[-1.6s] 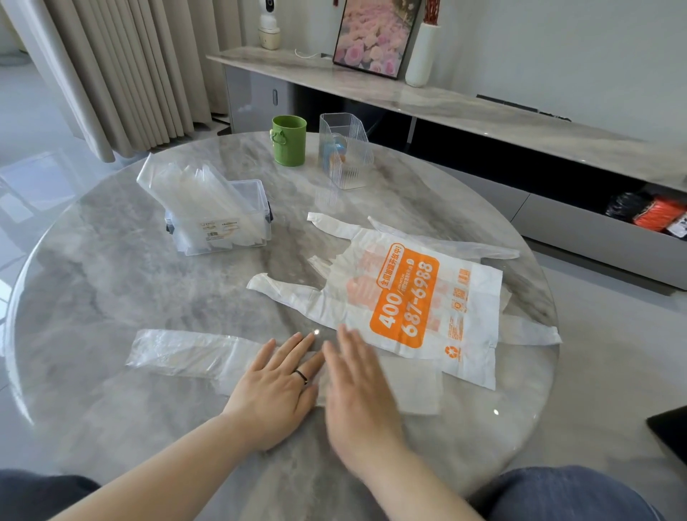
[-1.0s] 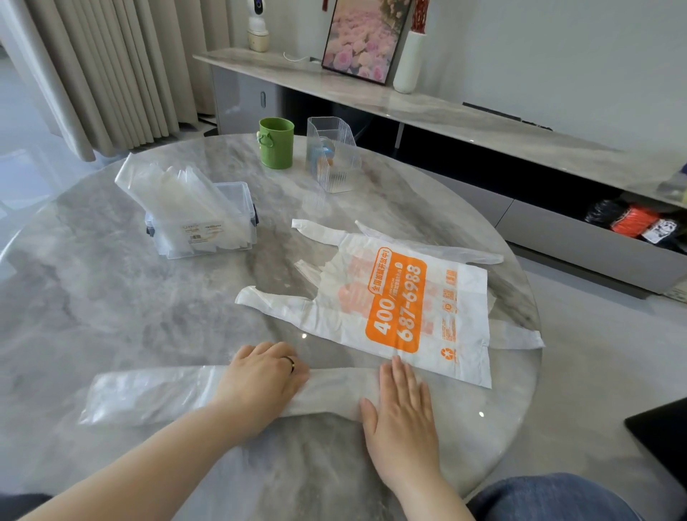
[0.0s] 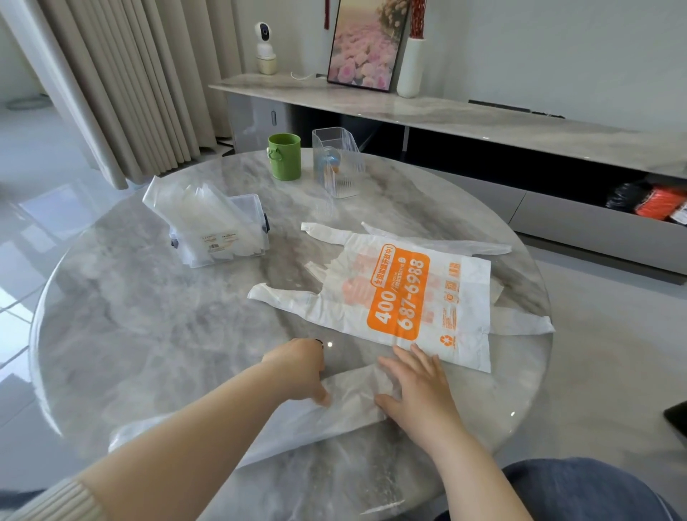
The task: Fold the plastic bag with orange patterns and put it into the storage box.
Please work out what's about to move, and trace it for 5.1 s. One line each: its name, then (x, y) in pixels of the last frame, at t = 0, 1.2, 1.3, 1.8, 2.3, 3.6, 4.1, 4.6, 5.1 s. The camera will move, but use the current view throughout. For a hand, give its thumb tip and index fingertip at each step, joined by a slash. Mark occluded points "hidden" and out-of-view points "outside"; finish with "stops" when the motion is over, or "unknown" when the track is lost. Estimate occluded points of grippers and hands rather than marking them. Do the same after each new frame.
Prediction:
plain translucent plastic bag: (295, 419) (248, 383) (246, 382) (243, 395) (237, 390) (247, 330) (240, 325) (233, 339) (234, 353)
left hand: (331, 394)/(321, 367) (248, 328)/(235, 334) (245, 331)/(224, 325) (211, 402)/(250, 404) (214, 418)/(242, 411) (238, 368)/(243, 400) (224, 356)/(244, 381) (218, 316)/(221, 321) (222, 306)/(232, 314)
right hand: (370, 380)/(372, 338) (268, 409)/(264, 429) (263, 420)/(250, 430) outside/(214, 512) (215, 498)/(225, 499) (250, 348)/(272, 334) (280, 380)/(249, 349) (245, 372)/(252, 396) (244, 353)/(250, 360)

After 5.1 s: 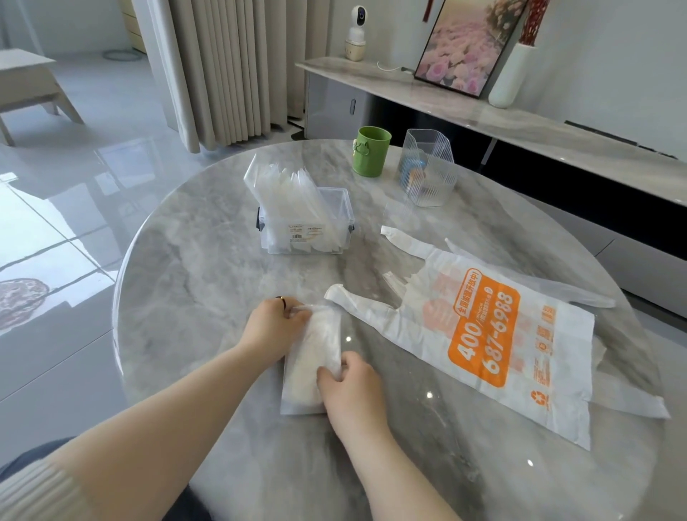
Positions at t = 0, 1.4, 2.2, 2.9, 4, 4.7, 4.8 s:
plain translucent plastic bag: (311, 360) (325, 370) (304, 384) (358, 248) (304, 181) (311, 182) (309, 184)
left hand: (304, 306)/(313, 316) (344, 325)/(337, 294) (305, 342)/(277, 318) (257, 221)/(262, 225) (261, 211)/(261, 185) (257, 183)/(235, 169) (273, 161)/(250, 148)
right hand: (322, 363)/(330, 373) (323, 400)/(348, 394) (306, 449)/(332, 426) (357, 265)/(354, 260) (305, 213)/(299, 217) (320, 214)/(311, 225) (319, 214)/(310, 226)

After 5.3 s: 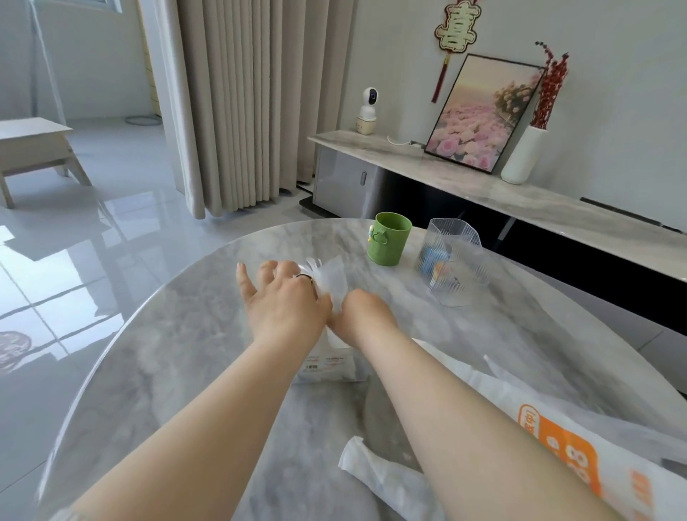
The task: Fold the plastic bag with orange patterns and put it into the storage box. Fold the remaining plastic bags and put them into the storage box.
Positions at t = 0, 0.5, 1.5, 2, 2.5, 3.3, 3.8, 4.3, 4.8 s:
plain translucent plastic bag: (334, 288) (334, 310) hidden hidden hidden hidden hidden hidden hidden
white plastic bag with orange print: (556, 451) (556, 451) outside outside outside outside outside outside outside
left hand: (321, 283)/(309, 288) (304, 275)/(297, 269) outside outside outside outside outside/(335, 510) outside outside/(265, 478)
right hand: (328, 309)/(344, 320) (342, 335)/(346, 324) outside outside outside outside outside outside outside

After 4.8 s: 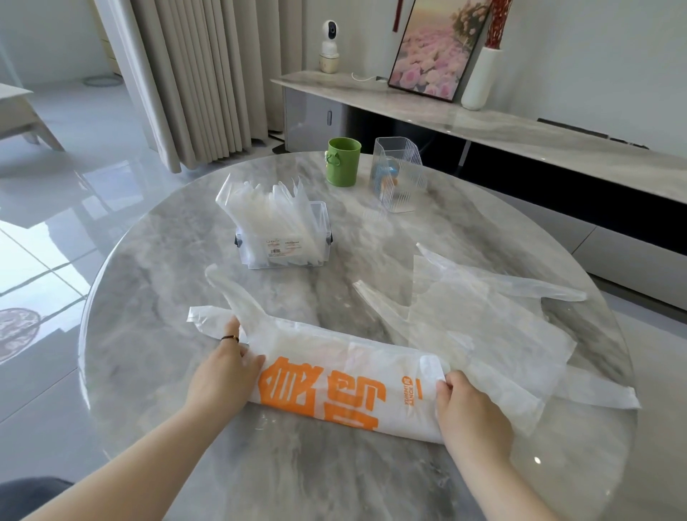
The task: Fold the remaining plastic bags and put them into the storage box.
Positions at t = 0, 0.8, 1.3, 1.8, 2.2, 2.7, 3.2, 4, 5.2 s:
white plastic bag with orange print: (327, 378) (337, 376) (340, 372) (340, 372) (336, 369) (344, 376) (349, 398) (339, 384) (359, 380)
left hand: (253, 347)/(238, 318) (338, 382)/(340, 329) unknown
right hand: (443, 367)/(446, 375) (449, 372)/(455, 383) (335, 385)/(349, 400) (367, 451)/(375, 415) (367, 410)/(375, 427) (400, 420)/(396, 434) (405, 463)/(396, 449) (459, 411)/(481, 422) (467, 386)/(473, 353)

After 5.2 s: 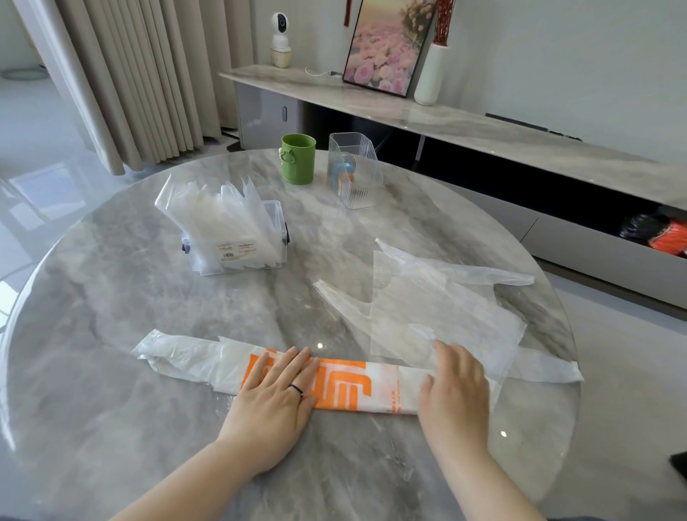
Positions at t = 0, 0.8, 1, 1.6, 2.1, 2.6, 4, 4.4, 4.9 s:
white plastic bag with orange print: (322, 382) (310, 385) (298, 406) (295, 410) (287, 400) (265, 416) (242, 437) (240, 395) (246, 381)
left hand: (315, 378)/(303, 389) (326, 349)/(321, 335) (318, 378)/(309, 358) (313, 384)/(301, 385) (283, 338)/(283, 352) (243, 360)/(236, 316) (210, 505)/(270, 460) outside/(261, 474) outside/(263, 436)
right hand: (428, 377)/(432, 344) (371, 421)/(389, 350) (379, 392)/(385, 354) (387, 378)/(390, 350) (300, 494)/(287, 439) outside/(261, 482) outside (226, 422)/(246, 432) (232, 389)/(260, 399)

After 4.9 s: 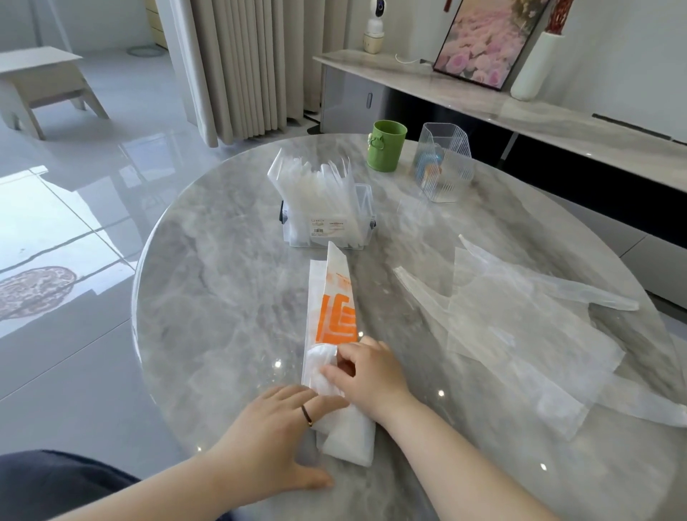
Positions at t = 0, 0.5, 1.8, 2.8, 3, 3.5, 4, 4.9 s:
white plastic bag with orange print: (335, 349) (327, 342) (338, 334) (339, 325) (337, 320) (324, 324) (354, 393) (339, 360)
left hand: (334, 485)/(346, 402) (328, 430)/(322, 435) (333, 435)/(331, 363) (311, 398)/(327, 399) (316, 387)/(333, 399) (315, 372)/(356, 351) (340, 372)/(354, 350) (338, 351)/(332, 373)
right hand: (318, 354)/(346, 368) (366, 374)/(374, 376) (342, 372)/(346, 382) (383, 390)/(354, 358) (359, 390)/(339, 351) (349, 367)/(326, 360) (364, 404)/(374, 425) (348, 331)/(355, 322)

